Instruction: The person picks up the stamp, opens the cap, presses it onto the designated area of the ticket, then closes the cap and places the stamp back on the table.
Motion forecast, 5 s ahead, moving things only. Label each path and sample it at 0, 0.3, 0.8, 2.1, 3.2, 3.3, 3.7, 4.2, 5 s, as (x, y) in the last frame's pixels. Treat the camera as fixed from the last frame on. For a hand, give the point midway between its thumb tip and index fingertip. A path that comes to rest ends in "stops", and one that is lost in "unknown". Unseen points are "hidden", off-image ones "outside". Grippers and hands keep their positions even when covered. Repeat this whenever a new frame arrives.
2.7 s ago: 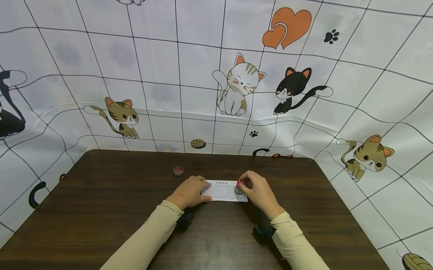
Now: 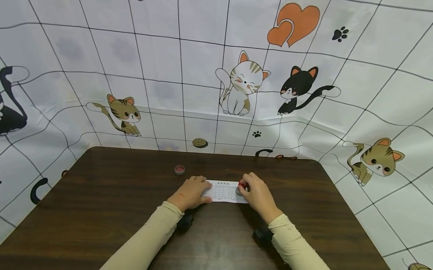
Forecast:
red and gray stamp: (241, 187) (241, 187) (241, 188) (241, 187) (245, 179) (252, 172) (261, 169) (261, 169) (258, 171)
left hand: (209, 192) (209, 193) (209, 192) (210, 192) (209, 192) (209, 191) (209, 191) (208, 187) (181, 161)
right hand: (238, 187) (238, 187) (238, 187) (238, 187) (245, 174) (252, 167) (263, 165) (264, 166) (261, 169)

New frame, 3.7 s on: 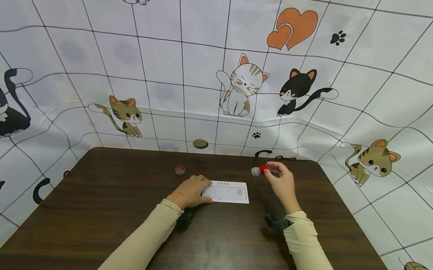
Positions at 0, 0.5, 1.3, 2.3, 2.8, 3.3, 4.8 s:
red and gray stamp: (260, 170) (260, 170) (257, 171) (256, 172) (254, 173) (252, 173) (245, 173)
round gray stamp cap: (180, 170) (180, 170) (180, 170) (180, 171) (182, 172) (188, 169) (199, 169)
left hand: (210, 191) (209, 187) (182, 161) (179, 168) (183, 172) (188, 169) (200, 169)
right hand: (262, 166) (263, 167) (260, 169) (258, 170) (257, 170) (254, 170) (248, 171)

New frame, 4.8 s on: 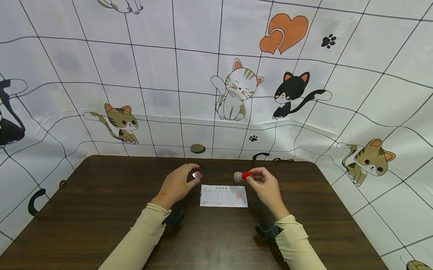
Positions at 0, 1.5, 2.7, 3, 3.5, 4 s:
red and gray stamp: (243, 176) (239, 176) (232, 179) (228, 182) (225, 183) (224, 185)
round gray stamp cap: (196, 174) (201, 175) (206, 179) (208, 180) (210, 183) (212, 184)
left hand: (197, 173) (202, 176) (207, 180) (209, 182) (211, 185) (211, 185)
right hand: (246, 175) (241, 175) (233, 181) (230, 184) (228, 186) (227, 187)

